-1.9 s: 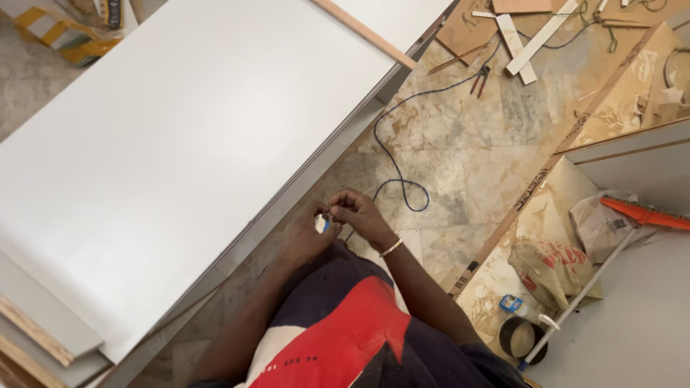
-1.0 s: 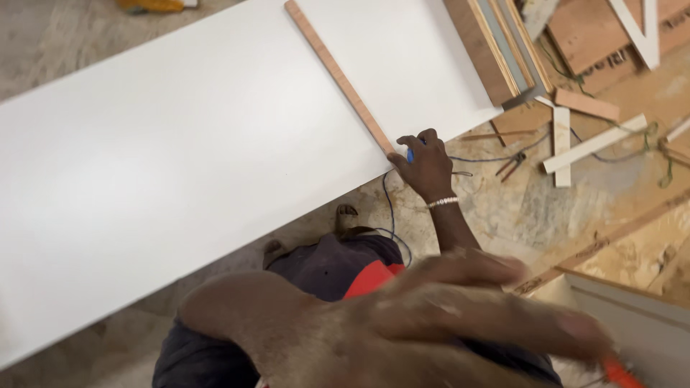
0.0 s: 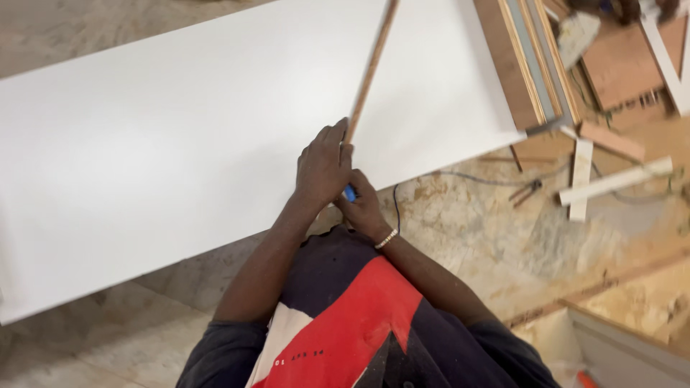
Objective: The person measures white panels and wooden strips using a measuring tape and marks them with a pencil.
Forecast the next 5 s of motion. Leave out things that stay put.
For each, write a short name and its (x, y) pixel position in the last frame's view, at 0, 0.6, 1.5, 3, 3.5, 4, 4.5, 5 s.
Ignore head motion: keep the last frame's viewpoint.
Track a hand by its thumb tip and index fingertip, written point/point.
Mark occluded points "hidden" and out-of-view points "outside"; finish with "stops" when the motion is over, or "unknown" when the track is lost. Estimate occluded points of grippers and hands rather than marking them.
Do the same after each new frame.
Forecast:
blue tape measure: (350, 193) (450, 195) (452, 179) (368, 128) stops
wooden strip with white laminate face: (368, 82) (392, 170) (405, 167) outside outside outside outside (318, 18)
left hand: (349, 150)/(340, 120) (360, 187)/(370, 170) (367, 190)/(383, 165) outside outside outside outside (311, 27)/(306, 13)
right hand: (331, 194)/(335, 179) (446, 180)/(452, 172) (441, 162)/(466, 156) (354, 129)/(365, 109) stops

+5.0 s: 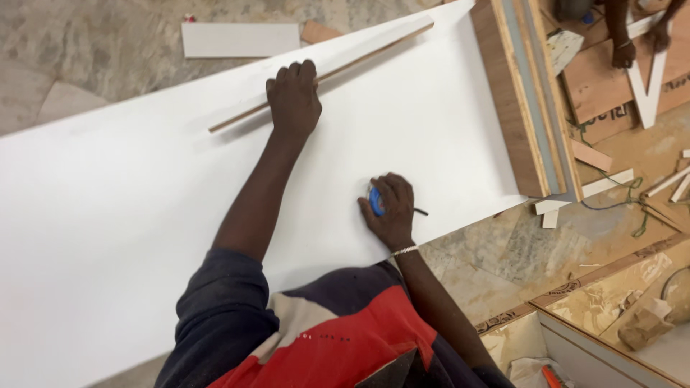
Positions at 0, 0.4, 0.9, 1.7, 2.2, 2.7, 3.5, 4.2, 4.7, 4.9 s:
blue tape measure: (376, 200) (372, 207) (367, 216) (391, 235) (395, 249) (415, 219) (408, 223) (408, 224) (409, 226) (406, 221)
wooden strip with white laminate face: (322, 78) (308, 138) (308, 159) (345, 200) stops
left hand: (314, 86)/(310, 72) (308, 154)/(299, 140) (301, 177)/(295, 160) (329, 197)/(326, 208) (377, 227)/(363, 217) (352, 206)/(336, 192) (350, 204)/(337, 186) (349, 202)/(343, 189) (347, 203)/(331, 180) (343, 206)/(333, 184)
right hand: (362, 201)/(374, 182) (361, 200)/(372, 182) (361, 205)/(375, 182) (374, 218)/(370, 206) (373, 238)/(377, 211) (398, 197)/(403, 192) (395, 207)/(400, 206) (397, 207)/(403, 206) (397, 207)/(403, 212) (393, 209)/(398, 206)

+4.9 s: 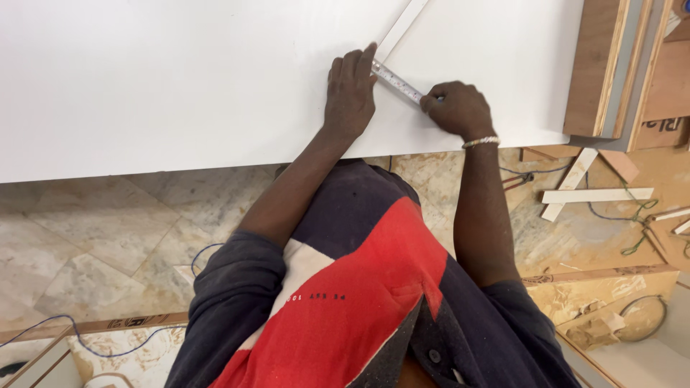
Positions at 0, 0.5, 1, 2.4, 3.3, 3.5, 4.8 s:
blue tape measure: (439, 103) (408, 102) (389, 111) (394, 101) (352, 119) (352, 119) (224, 149)
wooden strip with white laminate face: (373, 65) (325, 82) (313, 84) (319, 50) (114, 114) (108, 106) (163, 136)
left hand: (371, 79)/(369, 43) (328, 88)/(320, 47) (321, 101)/(324, 65) (310, 80)/(312, 81) (128, 93)/(85, 81) (131, 116)/(95, 104) (177, 140)/(184, 148)
right hand: (423, 102)/(428, 103) (394, 99)/(401, 104) (382, 102)/(385, 113) (375, 94)/(384, 84) (298, 106)/(301, 79) (261, 135)/(257, 108) (219, 152)/(222, 136)

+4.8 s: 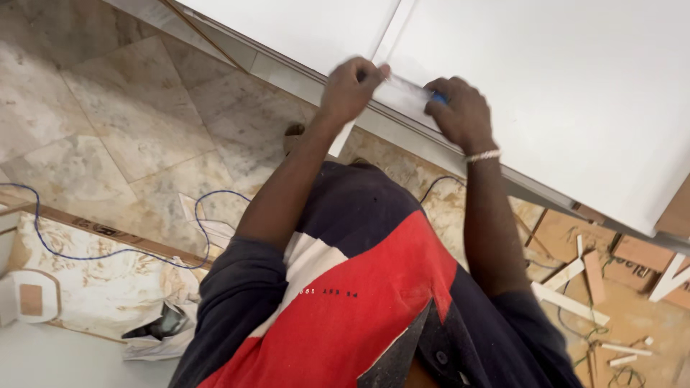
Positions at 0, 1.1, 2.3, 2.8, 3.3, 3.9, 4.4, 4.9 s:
blue tape measure: (439, 100) (444, 82) (443, 60) (443, 56) (438, 29) (461, 51) stops
wooden strip with white laminate face: (376, 63) (385, 60) (385, 31) (384, 23) (381, 26) stops
left hand: (391, 72)/(379, 82) (386, 64)/(379, 60) (386, 47)/(382, 27) (385, 44)/(378, 8) (364, 2)/(357, 16) (366, 9)/(356, 24) (362, 23)/(376, 14) (369, 23)/(376, 13)
right hand: (423, 101)/(426, 90) (431, 83)/(436, 85) (430, 64)/(437, 67) (429, 55)/(434, 61) (420, 35)/(424, 43) (447, 62)/(449, 64) (450, 67)/(453, 69) (448, 68)/(453, 67)

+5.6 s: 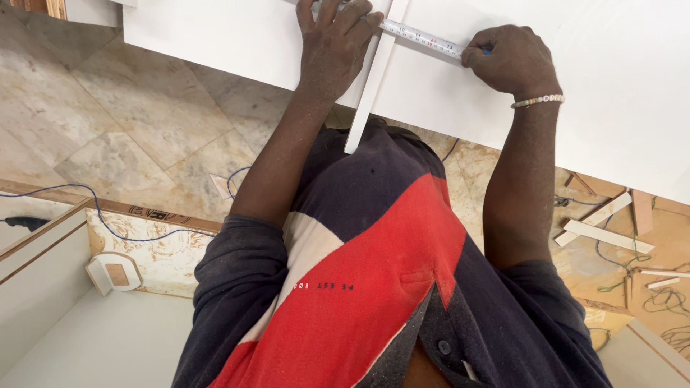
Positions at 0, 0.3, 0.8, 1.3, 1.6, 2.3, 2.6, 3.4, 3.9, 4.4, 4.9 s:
wooden strip with white laminate face: (388, 38) (388, 39) (387, 38) (388, 37) (389, 36) (388, 38) (388, 37) (389, 36) (390, 36) (390, 35) (408, 19)

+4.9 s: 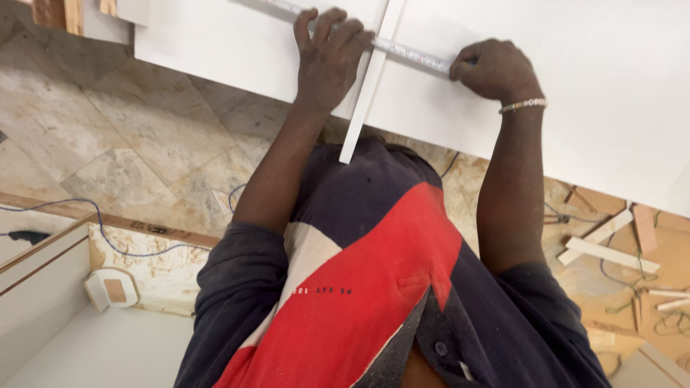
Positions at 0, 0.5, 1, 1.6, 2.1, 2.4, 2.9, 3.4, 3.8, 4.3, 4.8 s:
blue tape measure: (472, 67) (463, 85) (468, 86) (463, 65) (410, 49) (400, 64) stops
wooden strip with white laminate face: (381, 48) (381, 48) (381, 48) (384, 46) (288, 118) (174, 166) (108, 165) (101, 158) (115, 160) (64, 243) (79, 160)
left hand: (362, 46)/(368, 39) (399, 85)/(412, 75) (433, 98)/(454, 70) (367, 109)/(350, 101) (263, 177)/(253, 162) (180, 231)/(172, 218) (134, 236)/(122, 223) (129, 232)/(114, 214) (138, 232)/(129, 219) (74, 279)/(66, 266) (85, 190)/(30, 169)
right hand: (457, 73)/(459, 71) (442, 90)/(452, 67) (475, 61)/(468, 61) (446, 64)/(459, 52) (389, 30)/(408, 17) (216, 127)/(218, 119) (137, 115)/(141, 119) (132, 109)/(136, 117) (141, 127)/(151, 132) (118, 191)/(106, 160) (111, 144)/(97, 134)

